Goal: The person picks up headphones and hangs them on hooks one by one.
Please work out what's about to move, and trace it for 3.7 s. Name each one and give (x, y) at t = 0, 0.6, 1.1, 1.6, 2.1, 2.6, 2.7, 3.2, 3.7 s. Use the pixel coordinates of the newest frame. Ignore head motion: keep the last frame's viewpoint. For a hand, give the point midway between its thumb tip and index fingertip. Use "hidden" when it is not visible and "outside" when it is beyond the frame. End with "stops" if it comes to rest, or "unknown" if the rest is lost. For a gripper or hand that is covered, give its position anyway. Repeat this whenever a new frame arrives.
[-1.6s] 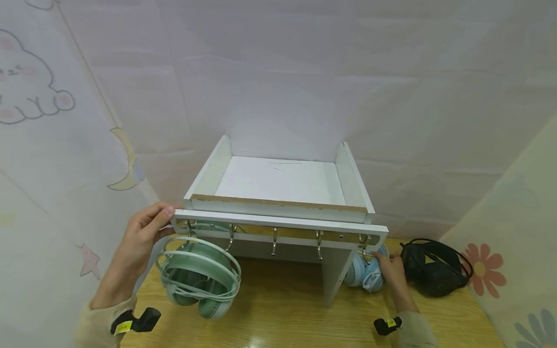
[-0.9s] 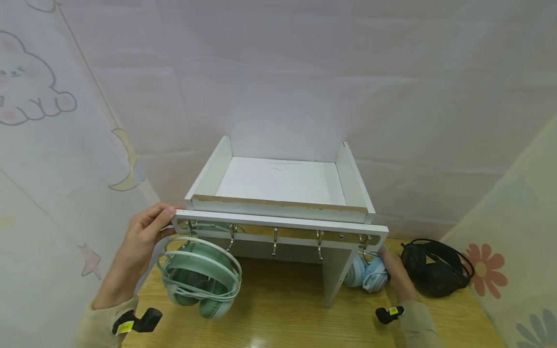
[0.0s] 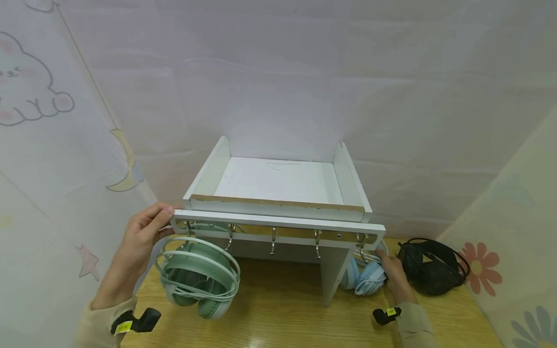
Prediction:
light blue headphones: (365, 274) (364, 277) (365, 277) (366, 279) (368, 278) (369, 278) (370, 278) (375, 276) (383, 275)
right hand: (390, 253) (390, 249) (388, 248) (384, 252) (389, 251) (394, 250) (396, 251) (404, 253) (415, 254)

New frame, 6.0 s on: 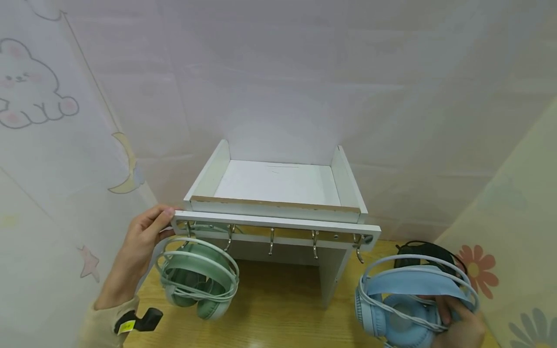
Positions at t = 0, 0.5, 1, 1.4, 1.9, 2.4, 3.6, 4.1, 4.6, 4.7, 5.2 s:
light blue headphones: (412, 304) (407, 309) (396, 310) (389, 311) (378, 311) (366, 309) (337, 306) (332, 304) (323, 301) (321, 300) (317, 297)
right hand: (462, 297) (450, 301) (443, 309) (440, 311) (430, 312) (415, 302) (384, 299) (378, 298) (368, 296) (366, 296) (360, 293)

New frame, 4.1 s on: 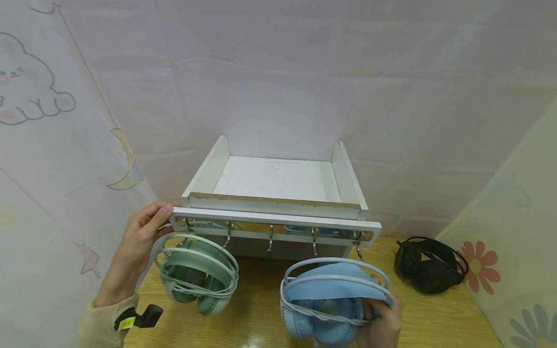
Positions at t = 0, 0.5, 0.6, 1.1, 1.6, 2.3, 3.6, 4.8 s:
light blue headphones: (332, 301) (322, 298) (320, 297) (317, 294) (311, 294) (301, 296) (285, 298) (280, 291)
right hand: (378, 295) (368, 293) (366, 293) (360, 291) (355, 288) (347, 293) (327, 294) (319, 287)

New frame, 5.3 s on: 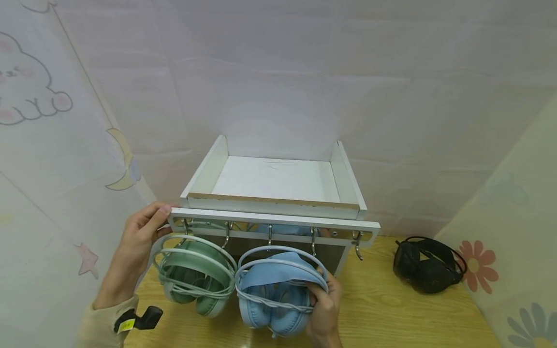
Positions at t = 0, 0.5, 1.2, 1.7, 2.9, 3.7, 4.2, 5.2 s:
light blue headphones: (278, 290) (278, 288) (276, 286) (276, 284) (276, 279) stops
right hand: (317, 285) (313, 283) (304, 274) (308, 279) (305, 269) (311, 271) (316, 272) (339, 278)

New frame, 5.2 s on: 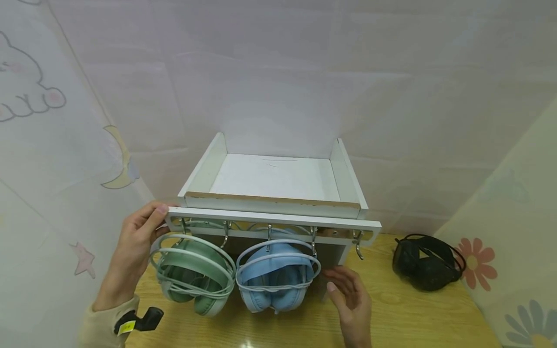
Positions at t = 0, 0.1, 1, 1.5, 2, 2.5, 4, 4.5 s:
right hand: (339, 277) (341, 277) (385, 276) (405, 273) (427, 274) (450, 268) (468, 263) (464, 263)

